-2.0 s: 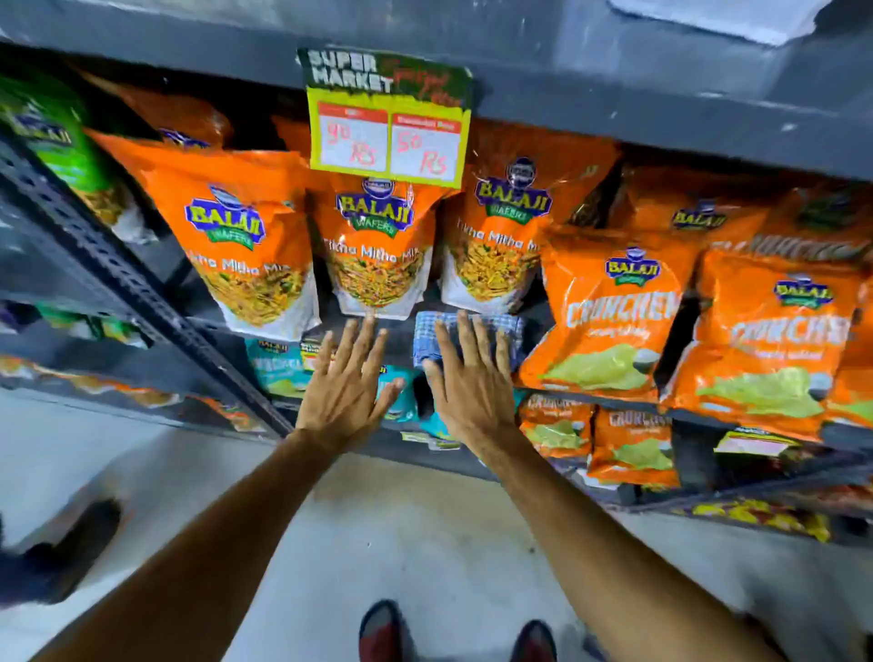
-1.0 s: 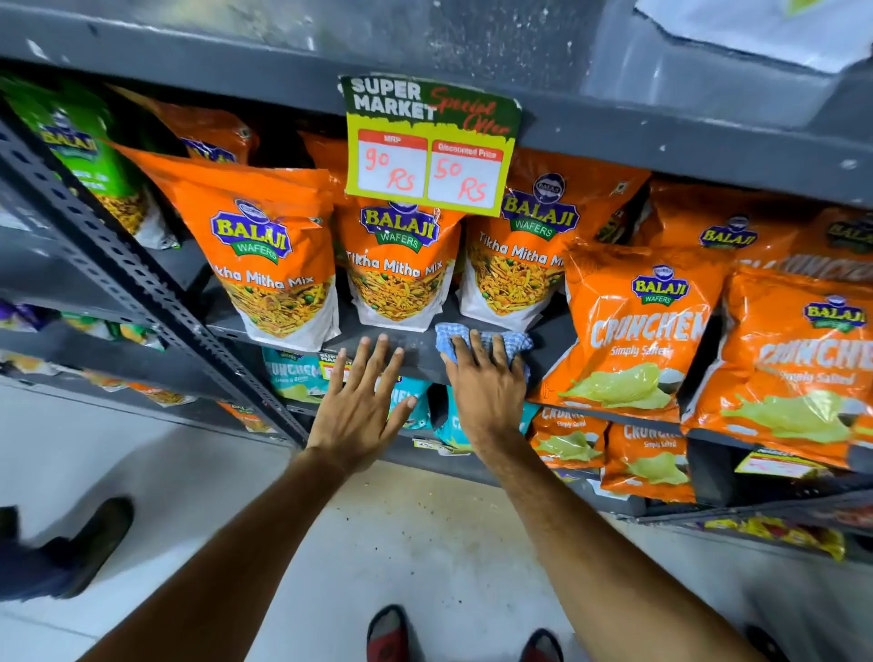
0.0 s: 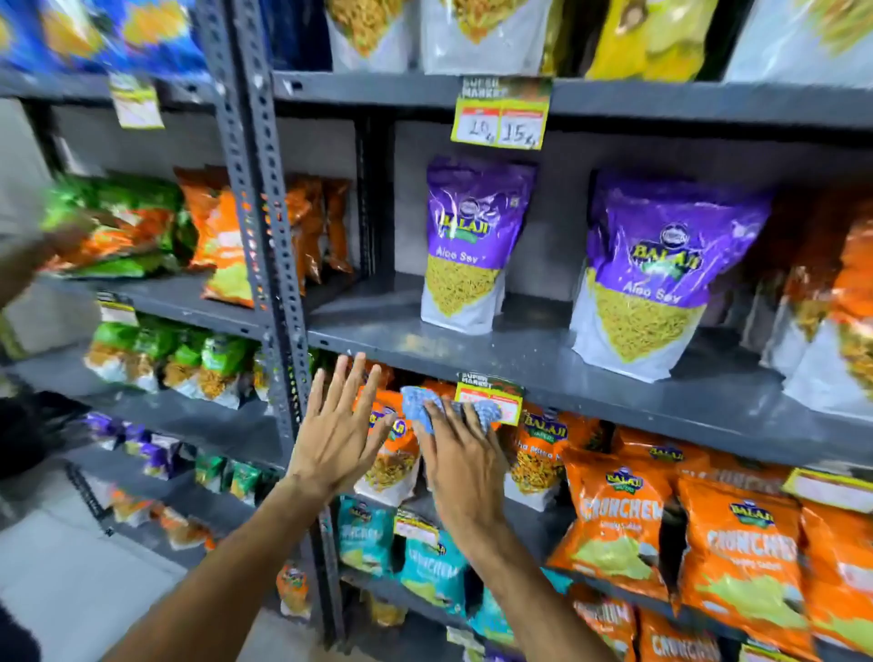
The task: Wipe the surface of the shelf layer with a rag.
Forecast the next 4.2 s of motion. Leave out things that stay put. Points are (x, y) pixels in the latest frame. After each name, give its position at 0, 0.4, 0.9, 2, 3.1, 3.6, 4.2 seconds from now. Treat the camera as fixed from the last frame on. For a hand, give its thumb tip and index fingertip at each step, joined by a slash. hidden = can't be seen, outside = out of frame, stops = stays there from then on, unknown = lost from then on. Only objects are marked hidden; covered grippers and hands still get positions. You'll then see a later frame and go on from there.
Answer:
blue checkered rag: (447, 408) (391, 296) (362, 248) (379, 289) (409, 333) (356, 313) (334, 319)
left hand: (388, 415)/(371, 370) (331, 319)/(315, 271) (306, 224)/(276, 171) stops
right hand: (419, 428)/(433, 407) (365, 308)/(381, 293) (341, 242)/(359, 252) (355, 296)/(363, 295) (424, 339)/(402, 329) (345, 337)/(342, 319) (316, 348)/(317, 326)

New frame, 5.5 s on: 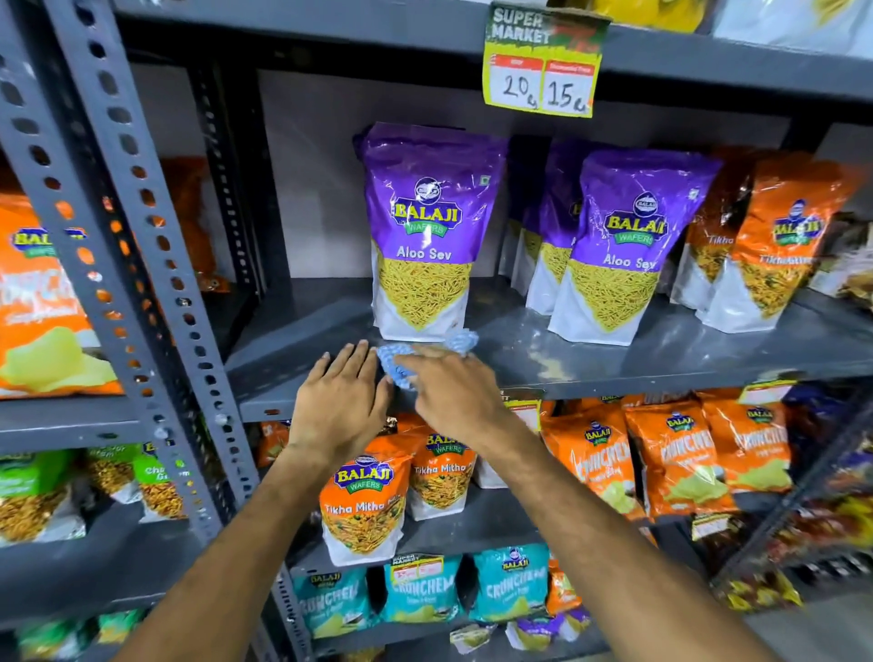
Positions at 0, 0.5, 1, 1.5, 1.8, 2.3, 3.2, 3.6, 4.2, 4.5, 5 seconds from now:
blue checkered rag: (423, 356) (498, 344) (510, 347) (458, 342) (463, 329) (508, 345) (514, 305) hidden hidden hidden (482, 321)
left hand: (387, 378)/(370, 351) (389, 377)/(369, 348) (392, 378)/(371, 350) (390, 377)/(371, 349) (389, 377)/(370, 348) (388, 377)/(369, 348) (472, 373)/(447, 344) stops
right hand: (421, 386)/(397, 348) (504, 371)/(483, 342) (528, 362)/(509, 343) (478, 341)/(462, 327) (475, 328)/(460, 314) (524, 347)/(511, 329) (524, 308)/(514, 293) (479, 264)/(481, 261) (459, 278)/(462, 282) (481, 302)/(480, 299) (496, 333)/(479, 325)

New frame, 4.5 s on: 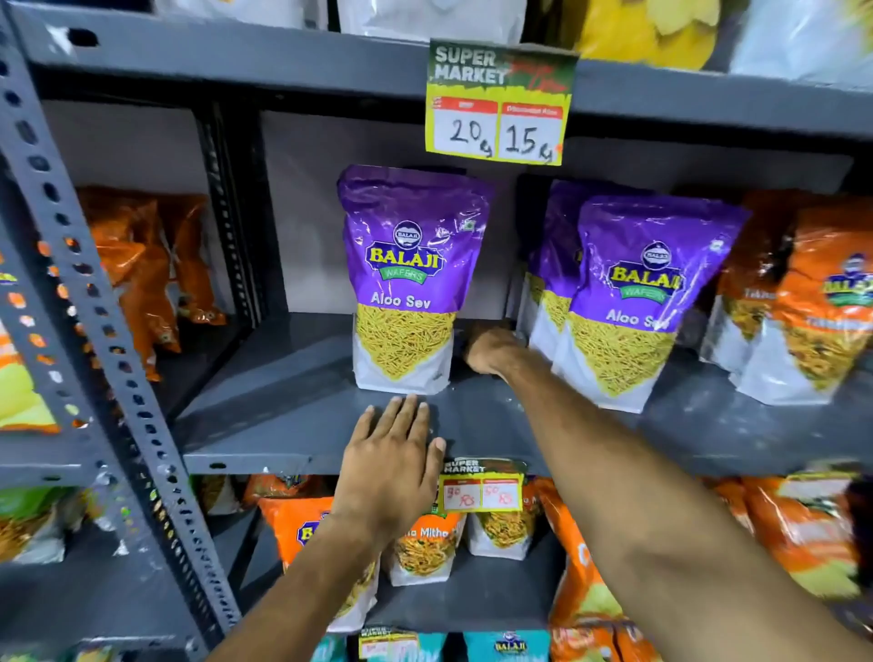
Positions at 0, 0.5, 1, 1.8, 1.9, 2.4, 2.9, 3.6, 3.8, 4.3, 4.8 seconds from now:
blue checkered rag: hidden (467, 374) (465, 373) (515, 354) (479, 319) (472, 340) (466, 361) (465, 402) (497, 425) (481, 417) (524, 420)
right hand: (474, 351)/(476, 346) (481, 390)/(466, 378) (489, 372)/(452, 364) (520, 340)/(499, 354) (500, 321)/(494, 326) (451, 324)/(460, 325) (472, 371)/(476, 363) (501, 399)/(456, 400) (547, 418)/(496, 430) (525, 412)/(476, 416) (567, 411)/(514, 413)

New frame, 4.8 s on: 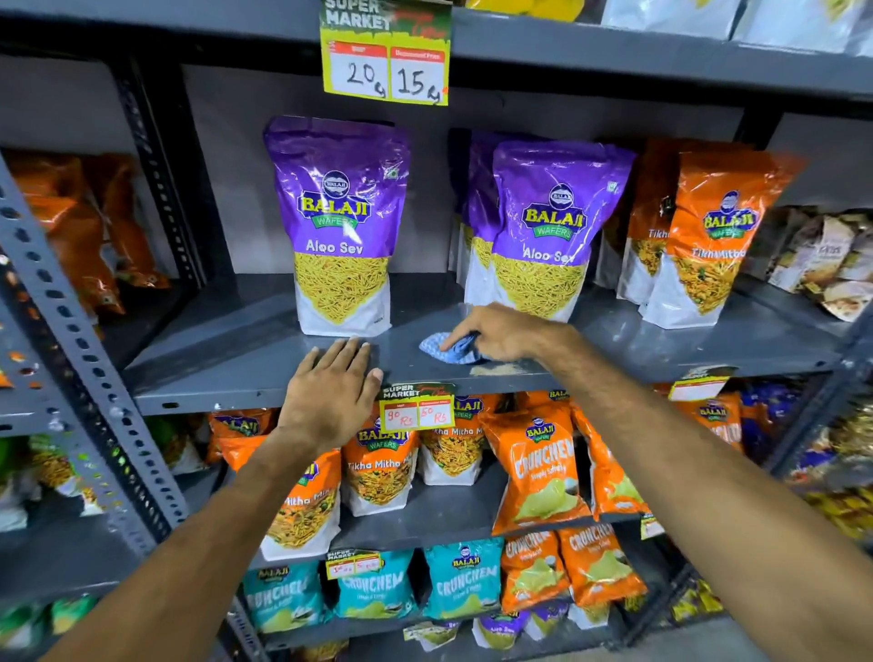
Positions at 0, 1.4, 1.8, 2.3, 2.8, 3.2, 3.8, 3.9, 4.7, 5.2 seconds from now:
blue checkered rag: (453, 348) (487, 339) (473, 321) (444, 274) (425, 286) (429, 317) (472, 355) (465, 355) (571, 351) (627, 335)
left hand: (375, 369)/(363, 341) (375, 371)/(363, 344) (377, 370)/(365, 343) (376, 369)/(366, 341) (375, 370)/(364, 341) (374, 371)/(364, 342) (375, 370)/(363, 341) (375, 370)/(363, 341) (517, 374)/(491, 342) (549, 377)/(515, 347)
right hand: (488, 337)/(444, 343) (521, 337)/(484, 335) (481, 309)/(459, 302) (439, 263)/(447, 256) (441, 297)/(439, 289) (448, 327)/(440, 310) (493, 349)/(472, 341) (462, 359)/(460, 352) (573, 360)/(562, 347) (645, 338)/(630, 330)

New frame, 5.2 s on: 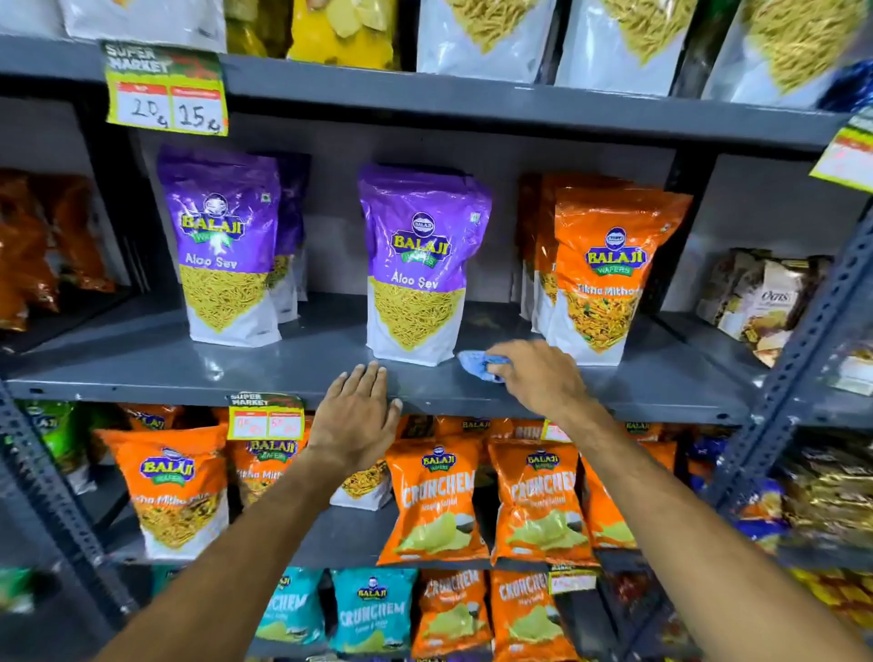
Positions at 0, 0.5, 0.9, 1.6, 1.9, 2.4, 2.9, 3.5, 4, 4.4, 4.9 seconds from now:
blue checkered rag: (483, 364) (416, 347) (414, 351) (421, 342) (421, 359) (409, 356) (417, 350) (440, 360) (481, 305) (478, 315) (473, 328)
left hand: (396, 400)/(379, 368) (371, 398)/(359, 365) (370, 399)/(359, 365) (371, 398)/(359, 366) (372, 398)/(358, 366) (372, 399)/(359, 367) (371, 400)/(358, 367) (373, 401)/(358, 368) (423, 386)/(401, 362) (423, 385)/(401, 369) (424, 381)/(405, 357)
right hand: (498, 369)/(489, 360) (418, 342)/(418, 326) (414, 345)/(420, 333) (401, 337)/(410, 324) (411, 355)/(422, 338) (402, 354)/(412, 340) (398, 346)/(410, 334) (424, 359)/(431, 343) (489, 305)/(492, 301) (473, 288)/(477, 283) (461, 304)/(463, 304)

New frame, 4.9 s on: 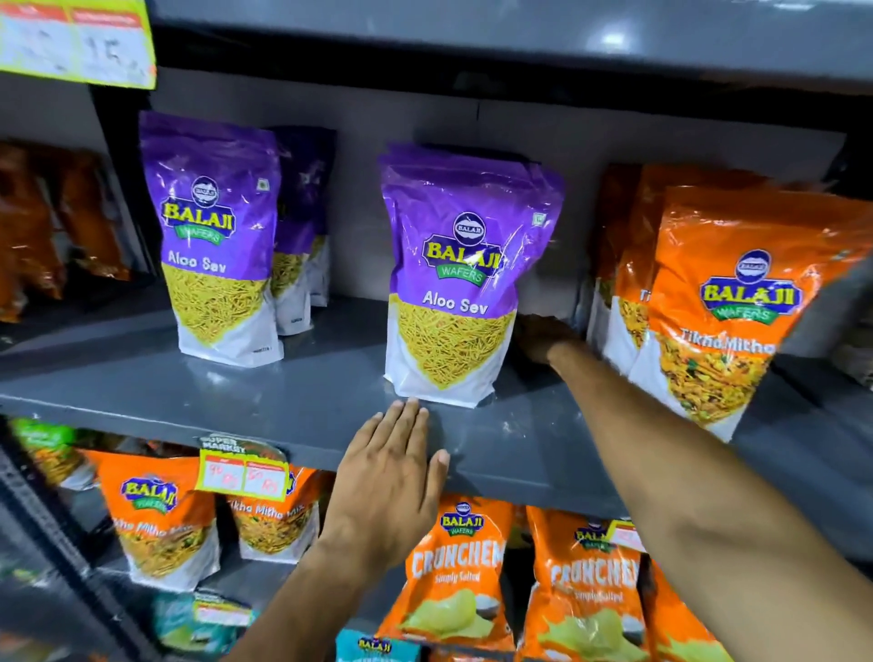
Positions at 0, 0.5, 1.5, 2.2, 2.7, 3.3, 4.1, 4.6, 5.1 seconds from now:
blue checkered rag: (521, 367) (513, 382) (498, 410) (476, 410) (525, 347) (524, 434) (495, 477) (519, 462) (522, 483)
right hand: (508, 327)/(511, 324) (526, 394)/(524, 389) (529, 407)/(482, 398) (504, 406)/(457, 400) (544, 358)/(541, 344) (541, 461)/(508, 434) (538, 487)/(481, 452) (550, 479)/(508, 449) (555, 509)/(503, 481)

